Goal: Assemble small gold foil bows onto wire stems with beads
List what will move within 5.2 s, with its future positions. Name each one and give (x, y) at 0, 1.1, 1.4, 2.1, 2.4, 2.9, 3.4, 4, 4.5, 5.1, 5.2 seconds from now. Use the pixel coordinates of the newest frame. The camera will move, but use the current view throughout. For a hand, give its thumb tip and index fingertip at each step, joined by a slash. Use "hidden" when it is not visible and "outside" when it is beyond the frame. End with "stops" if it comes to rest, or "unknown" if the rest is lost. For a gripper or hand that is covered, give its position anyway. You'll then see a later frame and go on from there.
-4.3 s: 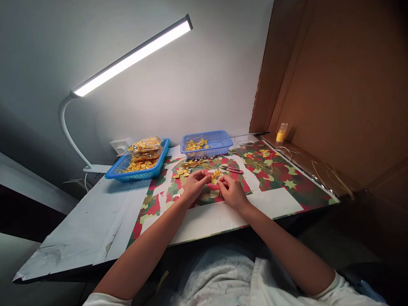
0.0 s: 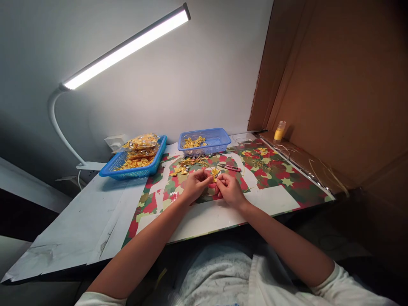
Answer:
right hand: (214, 179)/(217, 184) (214, 181)/(213, 185) (213, 182)/(213, 186) (214, 185)/(216, 189) (211, 187)/(213, 189) (211, 187)/(214, 188) (211, 187)/(214, 187) (212, 186)/(215, 186) (211, 184)/(215, 185) (216, 183)/(214, 186) (216, 182)/(214, 185)

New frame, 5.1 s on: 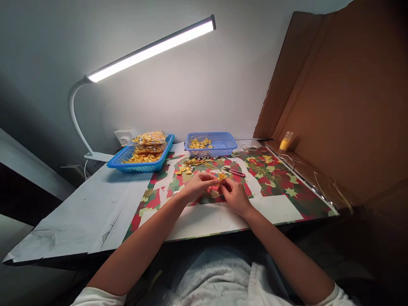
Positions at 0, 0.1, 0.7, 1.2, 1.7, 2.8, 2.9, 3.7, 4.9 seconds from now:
right hand: (220, 185)/(218, 188) (220, 184)/(218, 187) (222, 185)/(218, 187) (220, 185)/(219, 188) (220, 186)/(220, 188) (221, 184)/(223, 188) (220, 184)/(223, 187) (218, 183)/(220, 186) (224, 179)/(222, 180)

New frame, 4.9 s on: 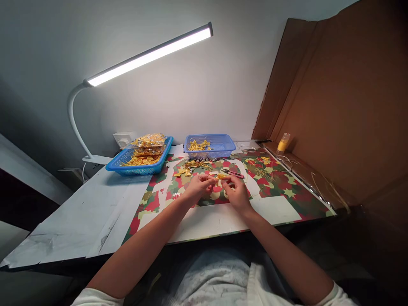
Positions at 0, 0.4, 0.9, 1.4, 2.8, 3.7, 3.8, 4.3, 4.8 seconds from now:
gold foil bow with thin wire: (222, 177) (218, 178) (219, 180) (220, 178) (208, 188) (206, 167) (206, 167) (207, 169) (203, 179)
left hand: (220, 180)/(214, 185) (216, 181)/(214, 185) (218, 183)/(216, 187) (219, 182)/(215, 187) (208, 182)/(200, 188) (194, 152)/(197, 151) (198, 154)/(200, 154) (206, 162)/(206, 161) (198, 156)/(201, 155)
right hand: (223, 180)/(221, 182) (220, 181)/(219, 180) (220, 181)/(219, 182) (222, 180)/(220, 182) (258, 132)/(257, 133) (216, 152)/(220, 155) (213, 158)/(216, 158) (224, 149)/(228, 152) (214, 158)/(218, 160)

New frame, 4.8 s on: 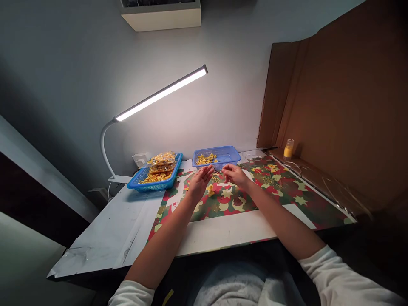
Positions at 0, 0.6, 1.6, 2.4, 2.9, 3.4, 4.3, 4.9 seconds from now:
gold foil bow with thin wire: (211, 190) hidden hidden (219, 187) (222, 187) (223, 188) stops
left hand: (205, 169)/(207, 168) (222, 181)/(225, 190) (218, 179)/(220, 181) (221, 189)/(224, 182) (218, 189)/(219, 191) (220, 189)/(215, 195) (215, 189)/(215, 192) (217, 191)/(218, 193)
right hand: (220, 170)/(224, 171) (219, 173)/(218, 174) (217, 181)/(217, 183) (229, 165)/(231, 168) (234, 163)/(236, 166) (234, 166)/(236, 168) stops

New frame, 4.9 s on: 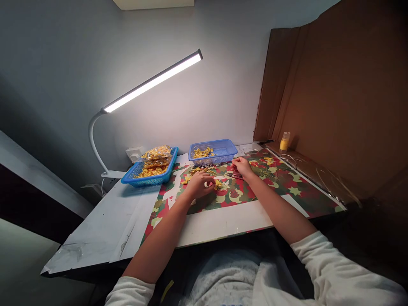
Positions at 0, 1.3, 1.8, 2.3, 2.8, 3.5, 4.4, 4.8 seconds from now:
left hand: (214, 184)/(214, 187) (219, 188)/(217, 190) (218, 175)/(218, 175) (221, 164)/(221, 172) (215, 160)/(214, 168) (216, 159)/(214, 167) (214, 156)/(212, 164) (217, 154)/(217, 163)
right hand: (229, 159)/(234, 162) (227, 161)/(232, 164) (226, 154)/(230, 157) (219, 163)/(220, 162) (219, 178)/(219, 181) (214, 181)/(216, 183) (218, 181)/(217, 181) (215, 186)/(214, 186)

